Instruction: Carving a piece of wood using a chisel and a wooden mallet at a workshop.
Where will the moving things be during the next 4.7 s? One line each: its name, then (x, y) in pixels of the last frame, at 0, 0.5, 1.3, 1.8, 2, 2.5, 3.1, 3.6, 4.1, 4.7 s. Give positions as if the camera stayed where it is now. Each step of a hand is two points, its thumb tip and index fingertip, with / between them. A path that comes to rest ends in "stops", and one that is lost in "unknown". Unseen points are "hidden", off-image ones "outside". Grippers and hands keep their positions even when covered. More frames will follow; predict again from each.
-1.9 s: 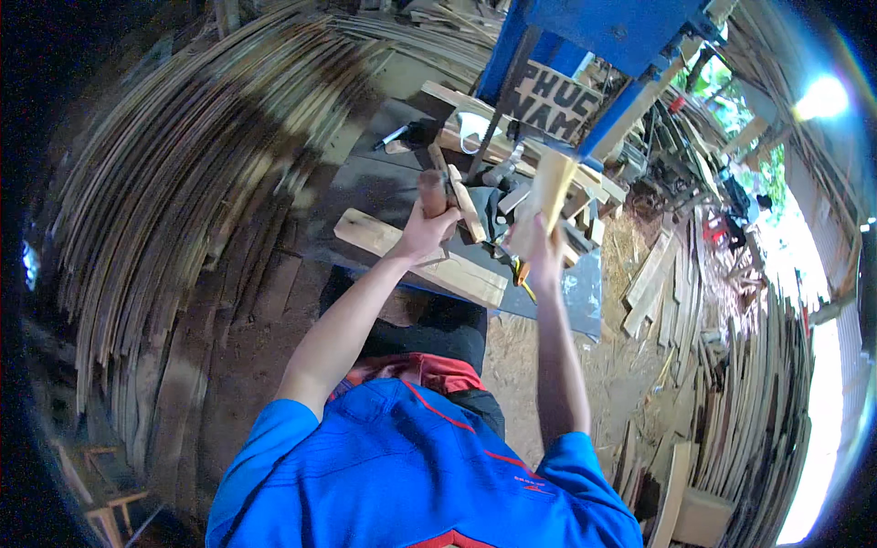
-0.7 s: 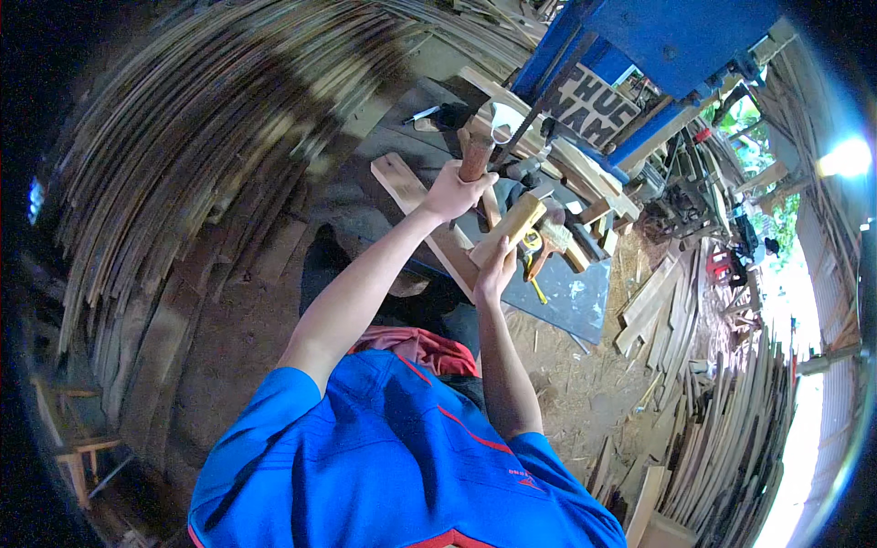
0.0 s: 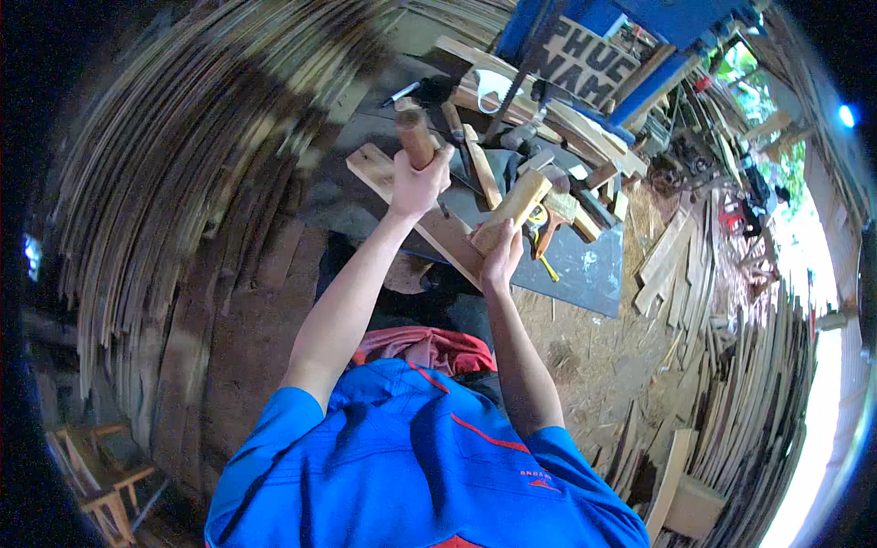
wooden-handled chisel: (419, 148) (413, 153) (402, 175) (460, 152) (475, 141) (494, 136) (450, 150) (442, 145) (455, 143) (474, 163)
wooden block mallet: (511, 211) (526, 207) (555, 229) (549, 225) (551, 222) (550, 224) (556, 225) (550, 225) (550, 222) (655, 149)
flat wooden plank workpiece: (423, 215) (427, 221) (437, 233) (434, 233) (436, 231) (433, 231) (434, 230) (430, 233) stops
left hand: (452, 148)/(437, 157) (451, 152)/(434, 160) (436, 163)/(424, 174) (492, 152)/(476, 172) (504, 144)/(487, 158) (519, 141)/(499, 159) (477, 148)/(464, 163) (473, 144)/(461, 158) (481, 143)/(467, 161) (501, 166)/(488, 177)
right hand: (512, 220)/(500, 216) (529, 217)/(509, 211) (554, 235)/(537, 233) (549, 232)/(535, 230) (552, 229)/(538, 226) (547, 232)/(539, 228) (553, 231)/(539, 233) (550, 231)/(535, 232) (549, 230)/(534, 228) (634, 189)/(643, 174)

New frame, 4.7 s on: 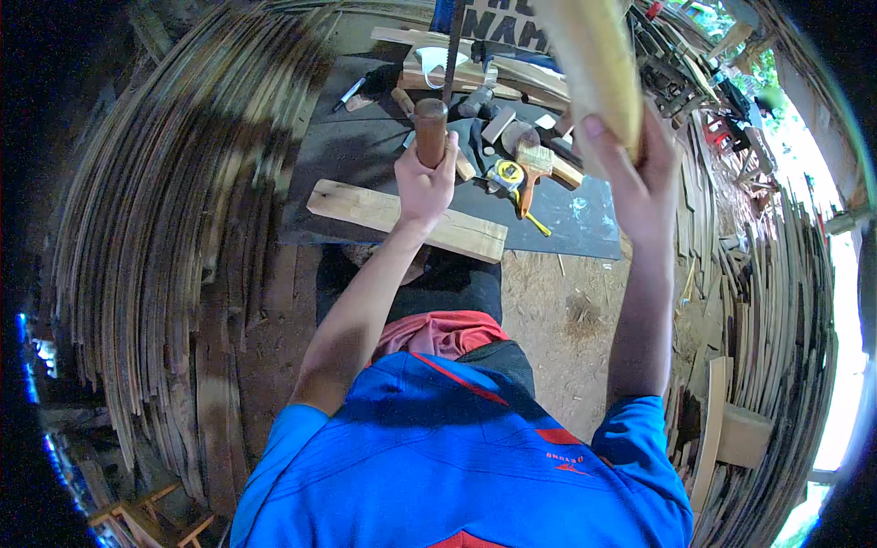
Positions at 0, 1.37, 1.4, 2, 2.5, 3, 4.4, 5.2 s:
wooden-handled chisel: (430, 142) (461, 151) (465, 150) (477, 156) (400, 152) (368, 168) (363, 171) (353, 179)
wooden block mallet: (600, 75) (524, 101) (565, 83) (635, 107) (493, 153) (483, 170) (469, 175) (469, 178)
flat wooden plank workpiece: (407, 221) (407, 221) (407, 221) (407, 221) (407, 221) (403, 226) (408, 201) (409, 206)
left hand: (457, 138)/(448, 152) (484, 152)/(477, 139) (483, 154)/(477, 141) (492, 161)/(481, 141) (434, 145)/(424, 168) (401, 148)/(389, 160) (396, 157)/(389, 165) (380, 163)/(379, 179)
right hand: (588, 122)/(598, 105) (551, 158)/(567, 143) (567, 144)/(581, 136) (628, 154)/(635, 151) (499, 169)/(486, 176) (486, 184)/(479, 189) (466, 190)/(470, 193) (465, 193)/(470, 193)

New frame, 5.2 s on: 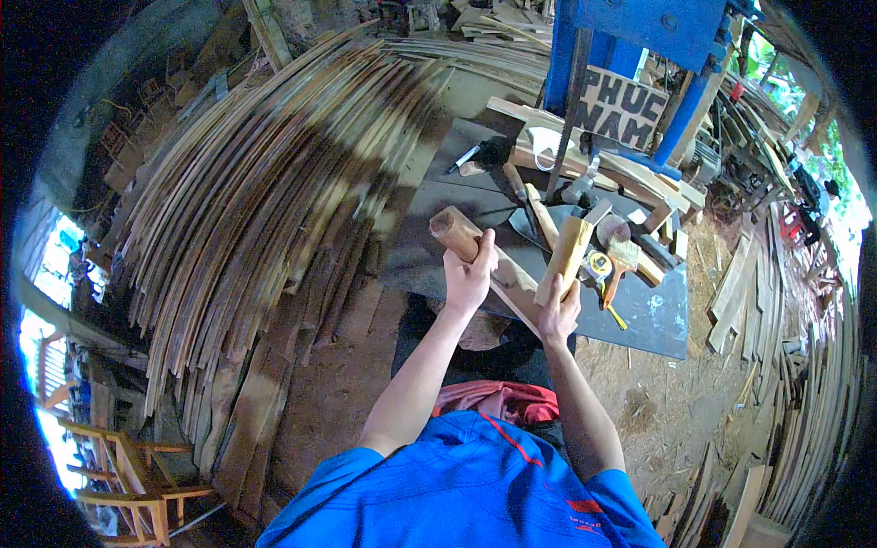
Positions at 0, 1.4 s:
wooden-handled chisel: (465, 242) (464, 215)
left hand: (491, 233)/(487, 248) (492, 206)/(480, 223)

